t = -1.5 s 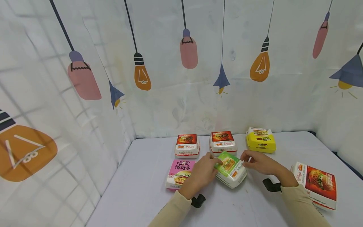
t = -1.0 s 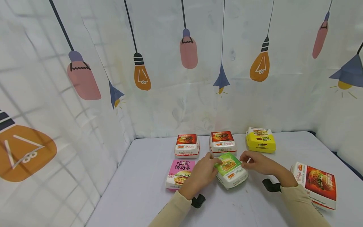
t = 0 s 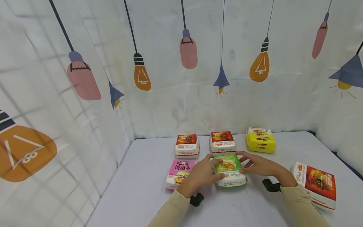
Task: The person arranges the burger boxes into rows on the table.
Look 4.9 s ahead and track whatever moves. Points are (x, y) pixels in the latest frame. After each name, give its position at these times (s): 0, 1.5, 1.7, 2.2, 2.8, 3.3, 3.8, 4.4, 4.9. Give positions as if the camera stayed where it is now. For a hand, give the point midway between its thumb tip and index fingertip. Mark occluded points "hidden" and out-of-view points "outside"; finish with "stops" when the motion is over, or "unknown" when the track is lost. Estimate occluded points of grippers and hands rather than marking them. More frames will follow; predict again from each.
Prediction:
red and white burger box: (315, 185) (315, 185) (315, 185) (315, 185) (315, 185) (311, 185) (297, 180) (281, 171) (278, 170)
left hand: (220, 171) (220, 170) (220, 169) (219, 162) (258, 171) (296, 192) (287, 188) (274, 179) (271, 180)
right hand: (233, 164) (234, 166) (236, 164) (252, 150) (299, 152) (309, 170) (294, 167) (278, 160) (277, 160)

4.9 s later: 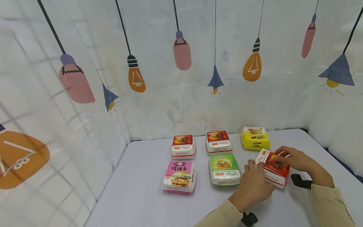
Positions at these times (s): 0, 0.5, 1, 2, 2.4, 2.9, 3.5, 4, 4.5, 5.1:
right hand: (272, 157) (272, 158) (276, 160) (275, 159) (276, 159) (276, 159) (278, 161) (281, 162) (279, 163) (275, 157)

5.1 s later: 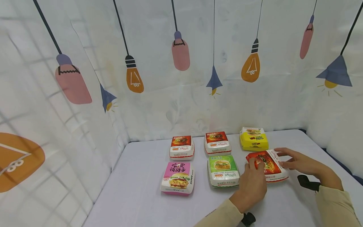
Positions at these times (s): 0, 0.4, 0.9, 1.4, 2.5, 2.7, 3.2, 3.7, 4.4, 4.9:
right hand: (274, 158) (273, 157) (273, 158) (274, 159) (278, 163) (279, 163) (275, 161) stops

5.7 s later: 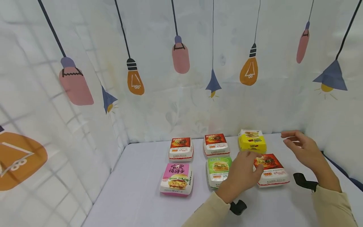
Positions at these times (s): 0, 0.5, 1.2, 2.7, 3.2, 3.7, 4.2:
left hand: (259, 162) (241, 139) (245, 143) (249, 150) (248, 150) (245, 149) (244, 147)
right hand: (278, 140) (265, 133) (256, 134) (257, 139) stops

